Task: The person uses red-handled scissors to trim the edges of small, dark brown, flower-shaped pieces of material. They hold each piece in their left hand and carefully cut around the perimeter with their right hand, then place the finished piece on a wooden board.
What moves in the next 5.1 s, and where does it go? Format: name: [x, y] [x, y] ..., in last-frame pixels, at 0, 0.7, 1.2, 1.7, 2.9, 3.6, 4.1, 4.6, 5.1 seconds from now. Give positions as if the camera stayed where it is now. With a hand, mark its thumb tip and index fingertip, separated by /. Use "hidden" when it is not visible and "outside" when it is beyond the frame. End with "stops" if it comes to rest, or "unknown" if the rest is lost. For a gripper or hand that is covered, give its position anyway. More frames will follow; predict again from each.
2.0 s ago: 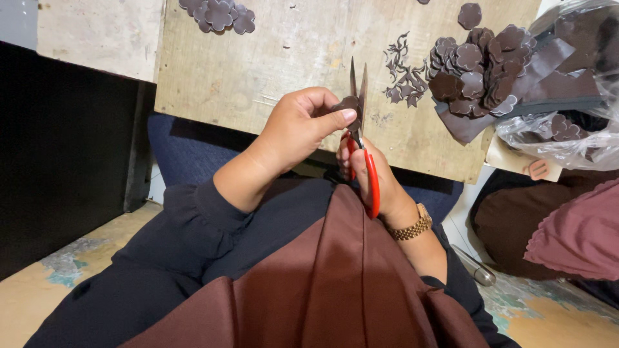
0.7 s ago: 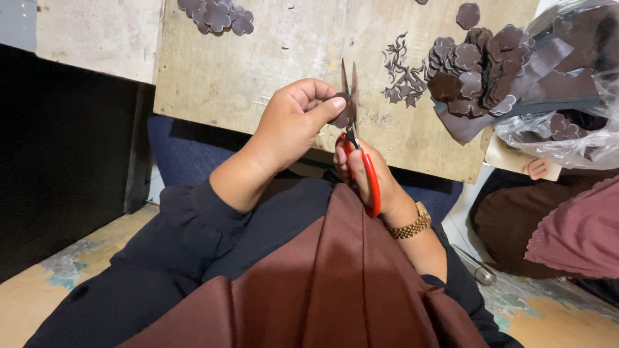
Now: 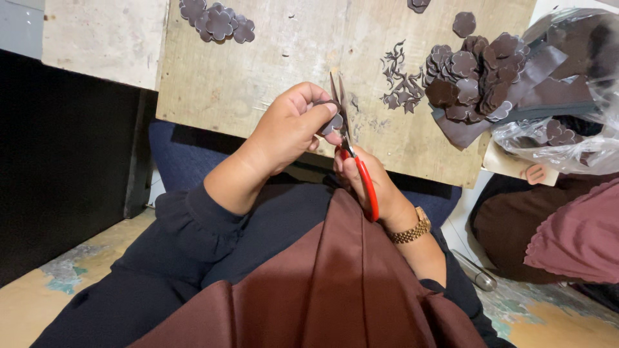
dark brown flower-shaped piece: [330, 118] [328, 115] [325, 105] [331, 104] [333, 98] [336, 96] [333, 97] [329, 99] [324, 100]
left hand: [330, 107]/[331, 107] [334, 108]/[333, 108] [335, 114]/[339, 107] [333, 105]/[334, 105] [336, 94]/[334, 100] [339, 92]/[337, 100] [335, 94]/[332, 100] [331, 94]/[327, 101] [328, 96]/[322, 103]
right hand: [348, 160]/[340, 172] [348, 158]/[338, 173] [350, 149]/[341, 159] [339, 159]/[334, 161] [349, 153]/[331, 159] [351, 146]/[333, 158] [351, 147]/[338, 164] [350, 151]/[336, 169] [346, 155]/[336, 171]

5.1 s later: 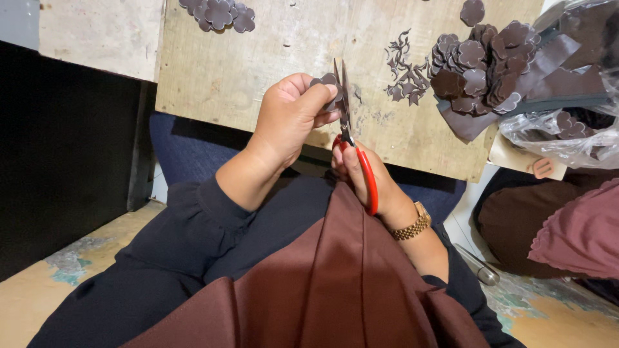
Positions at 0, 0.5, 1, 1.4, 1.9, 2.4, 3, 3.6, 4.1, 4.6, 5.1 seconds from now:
dark brown flower-shaped piece: [327, 91] [334, 85] [335, 90] [333, 90] [339, 86] [339, 88] [336, 85] [338, 83] [342, 88] stops
left hand: [330, 87]/[325, 94] [342, 92]/[345, 97] [341, 96]/[341, 103] [340, 95]/[341, 101] [341, 92]/[344, 99] [341, 94]/[343, 100] [337, 90]/[336, 100] [338, 87]/[337, 99] [341, 96]/[337, 104] stops

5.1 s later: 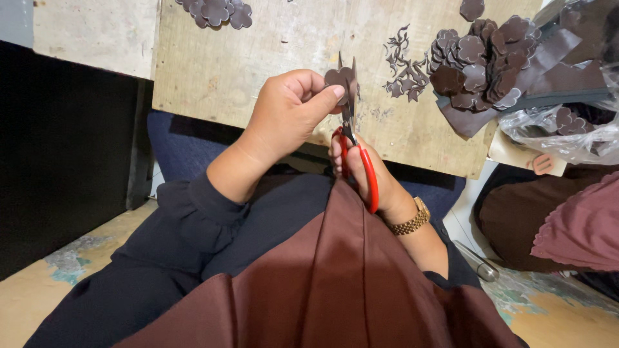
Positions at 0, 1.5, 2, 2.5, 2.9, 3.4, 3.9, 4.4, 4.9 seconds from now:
dark brown flower-shaped piece: [340, 85] [339, 94] [342, 96] [340, 97] [342, 98] [342, 97] [344, 95] [339, 97] [338, 100]
left hand: [338, 91]/[339, 100] [341, 98]/[340, 97] [341, 102]/[342, 97] [341, 101]/[341, 99] [342, 101]/[342, 99] [341, 102]/[341, 100] [335, 91]/[341, 95] [338, 101]/[337, 95] [339, 104]/[339, 100]
right hand: [352, 149]/[332, 152] [359, 155]/[330, 151] [356, 151]/[330, 137] [360, 161]/[327, 138] [356, 163]/[331, 145] [360, 163]/[329, 149] [359, 158]/[331, 144] [357, 160]/[325, 148] [360, 159]/[330, 139]

